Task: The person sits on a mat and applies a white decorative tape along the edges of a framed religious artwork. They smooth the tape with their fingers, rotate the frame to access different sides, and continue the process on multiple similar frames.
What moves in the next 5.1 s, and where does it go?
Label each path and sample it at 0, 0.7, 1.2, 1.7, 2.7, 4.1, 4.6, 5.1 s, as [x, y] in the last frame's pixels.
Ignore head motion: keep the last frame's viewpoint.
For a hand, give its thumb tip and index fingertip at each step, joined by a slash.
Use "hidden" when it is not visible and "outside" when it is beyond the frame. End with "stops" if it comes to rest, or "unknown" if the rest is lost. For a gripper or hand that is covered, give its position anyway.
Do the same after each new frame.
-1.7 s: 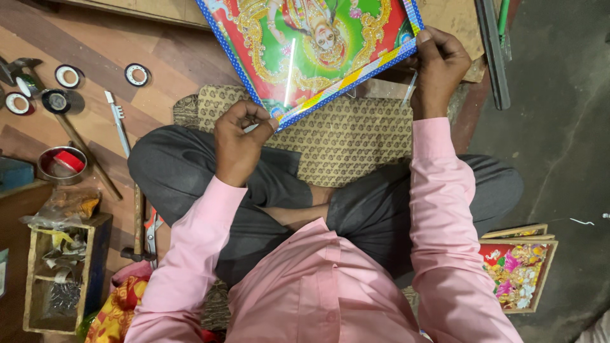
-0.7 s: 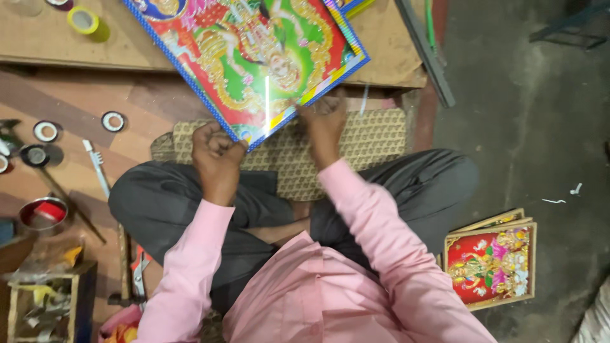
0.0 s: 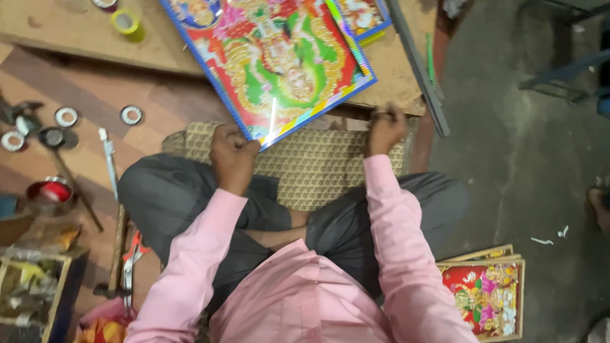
blue-bordered framed deity picture: [267, 46] [274, 67] [273, 68] [275, 61] [275, 61] [255, 69] [256, 69] [261, 69]
shiny decorative tape roll with white core: hidden [250, 156] [250, 157] [242, 162] [228, 168] [161, 156] [180, 154] [173, 147]
left hand: [256, 142]/[241, 128] [251, 142]/[248, 131] [250, 142]/[251, 137] [247, 141]/[248, 139] [231, 139]/[232, 142] [152, 124]/[151, 124] [176, 120]/[178, 124] [165, 114]/[167, 108]
right hand: [380, 99]/[390, 92] [271, 155]/[265, 138] [270, 156]/[264, 141] [313, 138]/[315, 123] [353, 147]/[352, 134] [327, 150]/[329, 131] [336, 151]/[348, 135] [357, 127]/[370, 112]

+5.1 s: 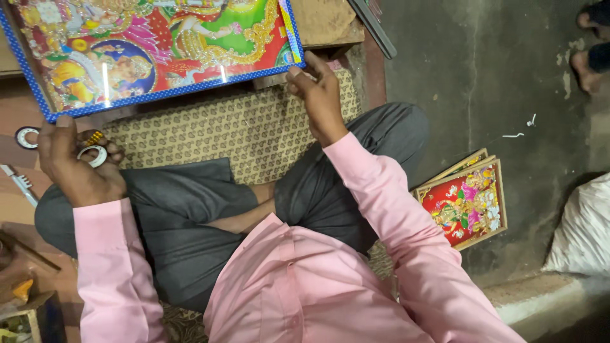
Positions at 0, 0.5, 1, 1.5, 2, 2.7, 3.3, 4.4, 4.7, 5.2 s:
blue-bordered framed deity picture: [152, 33] [145, 0] outside outside outside outside outside outside outside outside
shiny decorative tape roll with white core: [92, 156] [188, 179] [206, 153] [211, 150] [109, 151] [179, 113] [175, 116] [119, 146] stops
left hand: [62, 121]/[64, 113] [175, 161]/[149, 135] [229, 157]/[161, 111] [232, 151]/[191, 121] [146, 129]/[143, 142] [190, 121]/[180, 135] [183, 126]/[179, 132] [140, 134]/[131, 130] stops
right hand: [293, 72]/[304, 50] [313, 7]/outside [234, 138]/[219, 129] [233, 131]/[229, 130] [292, 7]/[296, 11] [216, 88]/[202, 87] [223, 82]/[220, 80] outside outside outside

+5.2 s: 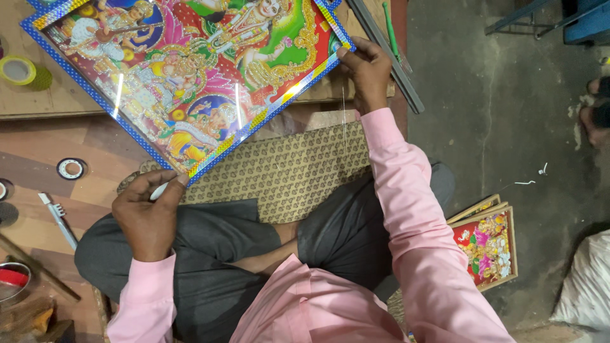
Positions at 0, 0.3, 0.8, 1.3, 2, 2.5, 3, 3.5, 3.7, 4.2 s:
blue-bordered framed deity picture: [191, 59] [194, 77] [211, 91] [209, 91] [198, 76] [199, 72] [200, 64] [199, 90] [205, 95] [202, 100]
shiny decorative tape roll with white core: [159, 191] [161, 191] [166, 185] [166, 186] [206, 186] hidden hidden hidden [212, 185] [213, 185]
left hand: [180, 179]/[172, 173] [182, 181]/[175, 175] [187, 172]/[180, 170] [186, 171]/[178, 170] [223, 171]/[206, 161] [221, 164]/[203, 156] [219, 163]/[202, 154] [214, 167]/[199, 155] [208, 171]/[199, 159] [206, 171]/[201, 161]
right hand: [341, 48]/[354, 32] [350, 39]/[348, 32] [354, 36]/[357, 31] [354, 35]/[356, 33] [323, 26]/[340, 19] [230, 161]/[235, 140] [335, 99]/[342, 90] [253, 164]/[244, 146] [235, 174]/[222, 159] [231, 174]/[219, 162]

